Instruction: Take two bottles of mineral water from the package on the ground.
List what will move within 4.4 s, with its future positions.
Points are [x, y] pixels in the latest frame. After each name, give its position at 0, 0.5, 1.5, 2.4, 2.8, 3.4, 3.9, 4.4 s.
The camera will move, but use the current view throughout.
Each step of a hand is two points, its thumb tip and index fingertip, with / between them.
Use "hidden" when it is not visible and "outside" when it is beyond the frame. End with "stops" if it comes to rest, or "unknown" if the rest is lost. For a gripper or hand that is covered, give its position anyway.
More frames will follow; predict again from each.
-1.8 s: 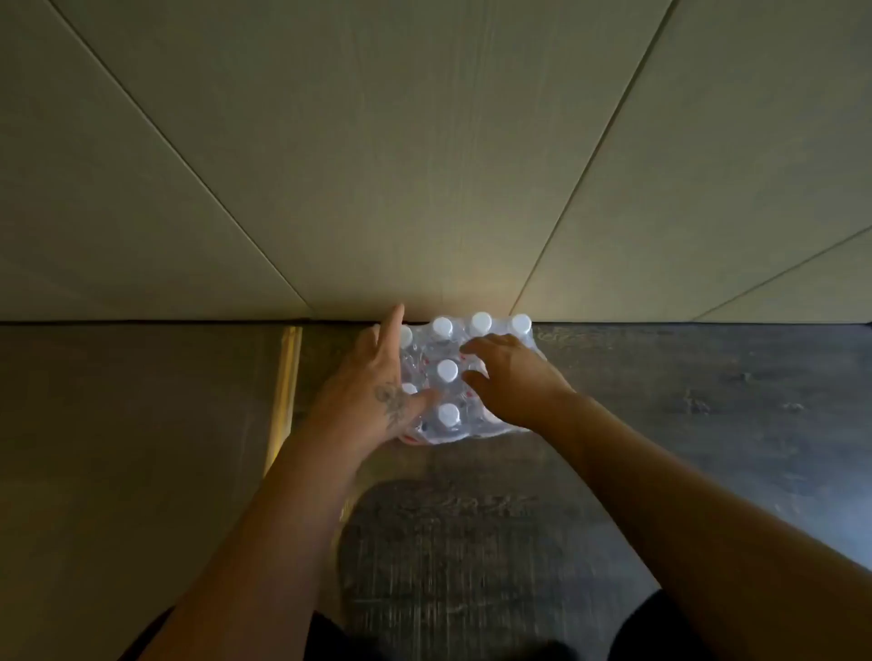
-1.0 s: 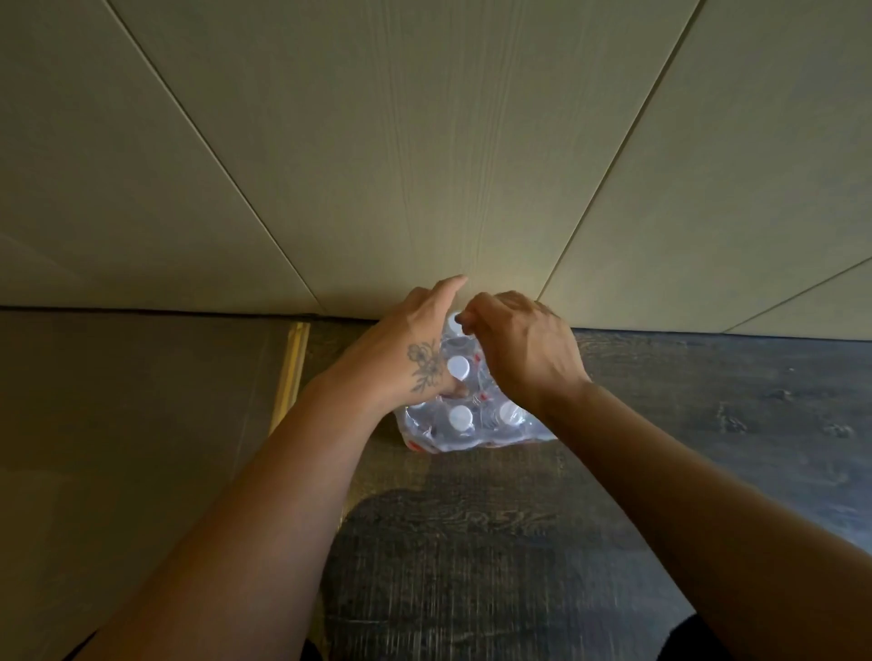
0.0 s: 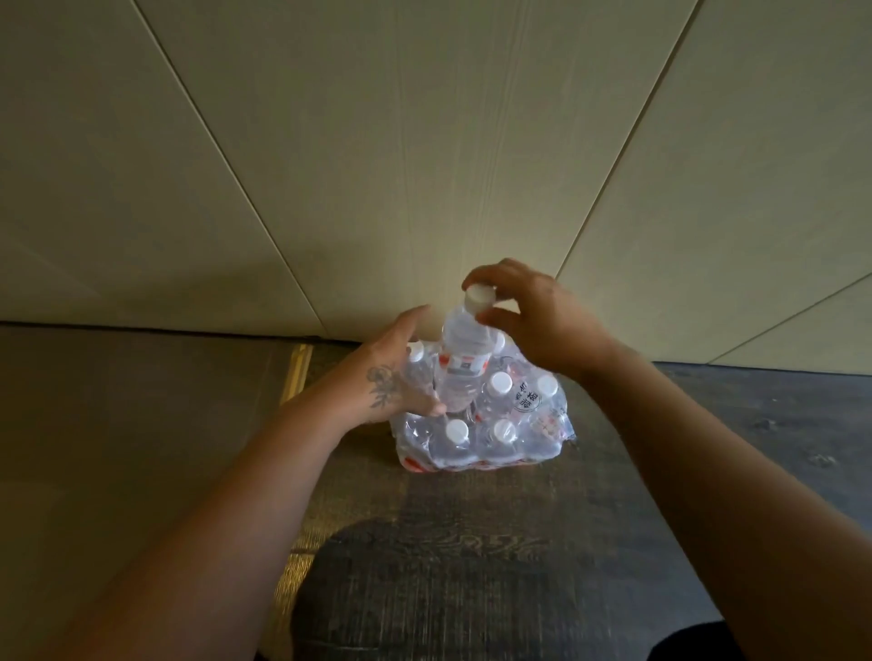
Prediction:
clear water bottle with red and white label: [465, 354] [446, 277] [433, 277] [423, 253] [420, 254] [422, 258] [432, 257] [445, 266]
clear water bottle with red and white label: [497, 397] [497, 397] [477, 387] [484, 280] [483, 281] [487, 292] [496, 294] [549, 286]
left hand: [450, 412]/[429, 304] [485, 353]/[449, 295] [466, 359]/[431, 296] [459, 339]/[442, 278] [465, 343]/[442, 282] [471, 347]/[439, 286] [475, 348]/[444, 296] [495, 356]/[461, 304]
right hand: [481, 312]/[469, 286] [477, 192]/[458, 151] [482, 358]/[483, 335] [491, 233]/[483, 207] [476, 259]/[485, 234] [442, 334]/[468, 292] [460, 343]/[487, 294] [528, 313]/[516, 310]

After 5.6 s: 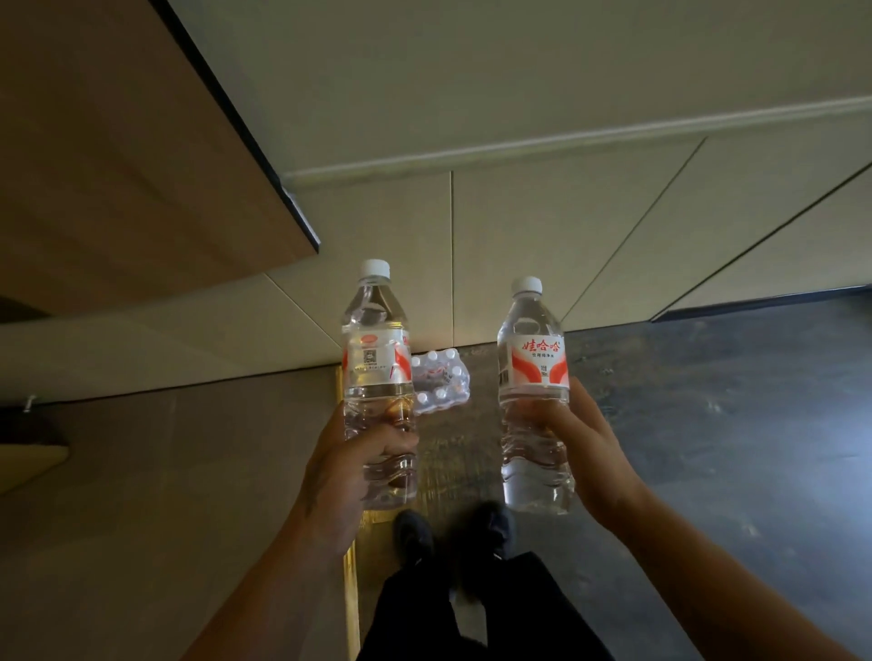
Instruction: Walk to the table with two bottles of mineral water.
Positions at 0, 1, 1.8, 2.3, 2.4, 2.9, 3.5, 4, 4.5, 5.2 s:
clear water bottle with red and white label: [377, 386] [840, 507] outside outside outside outside outside outside outside outside
clear water bottle with red and white label: [534, 395] outside outside outside outside outside outside outside outside outside
left hand: [408, 451]/[404, 415] [868, 632]/[818, 516] outside outside outside outside outside outside outside outside
right hand: [529, 409]/[522, 379] outside outside outside outside outside outside outside outside outside

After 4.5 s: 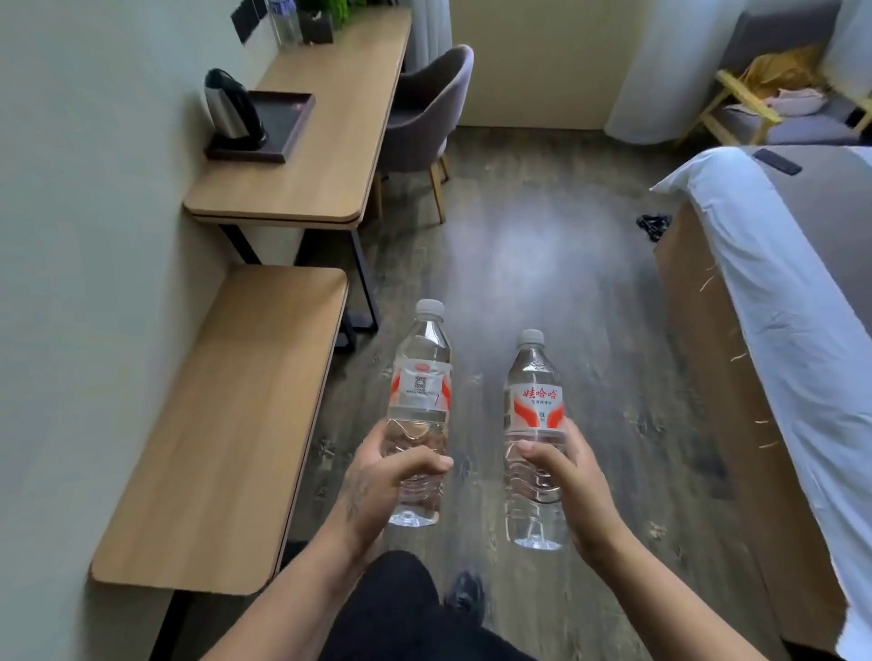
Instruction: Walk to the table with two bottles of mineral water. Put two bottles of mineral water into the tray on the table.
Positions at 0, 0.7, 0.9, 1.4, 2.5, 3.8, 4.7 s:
clear water bottle with red and white label: [420, 412] [429, 133] [433, 95] [443, 20] outside [311, 14] [255, 34]
clear water bottle with red and white label: [534, 438] [503, 144] [501, 107] [498, 29] outside [330, 1] [272, 35]
left hand: [442, 467]/[433, 430] [443, 150]/[438, 151] [447, 109]/[443, 112] [459, 28]/[453, 37] outside [333, 3]/[327, 26] [283, 31]/[267, 41]
right hand: [524, 454]/[523, 424] [493, 142]/[496, 150] [493, 103]/[495, 110] [494, 23]/[493, 38] outside outside/[327, 13] [285, 40]/[271, 39]

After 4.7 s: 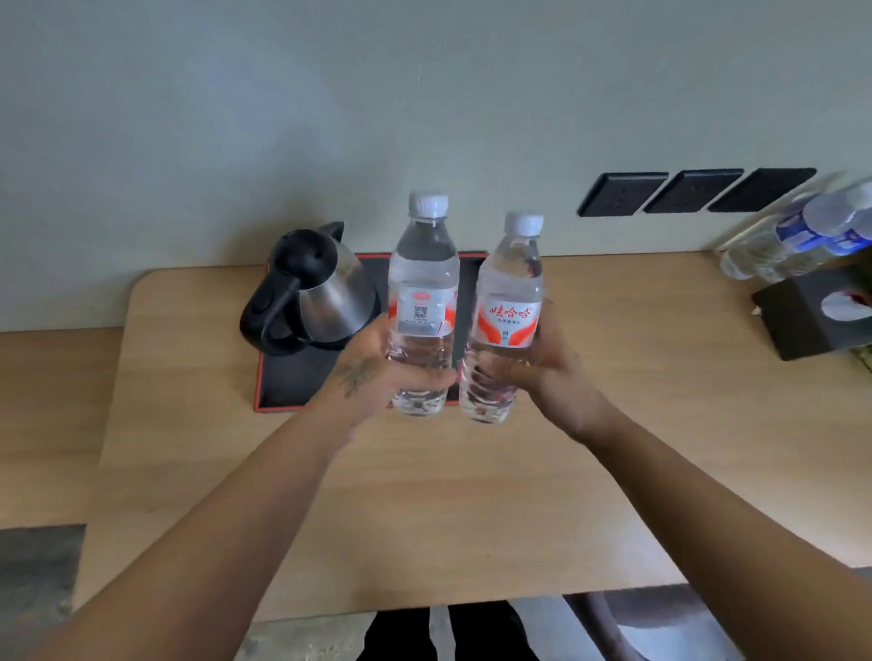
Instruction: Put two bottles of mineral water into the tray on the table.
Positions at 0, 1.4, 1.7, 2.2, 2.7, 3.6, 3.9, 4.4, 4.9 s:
clear water bottle with red and white label: [422, 305] [439, 252] [440, 245] [442, 253] [442, 254] [437, 255] [445, 256] stops
clear water bottle with red and white label: [504, 320] [486, 246] stops
left hand: [455, 382]/[444, 329] [454, 295]/[435, 253] [468, 252]/[431, 228] [450, 235]/[439, 208] [448, 234]/[434, 207] [460, 207]/[413, 211] [465, 245]/[440, 212] [464, 239]/[441, 211] [460, 236]/[440, 209]
right hand: [483, 367]/[506, 316] [473, 284]/[488, 232] [480, 256]/[501, 210] [481, 212]/[492, 191] [484, 220]/[495, 194] [484, 227]/[493, 204] stops

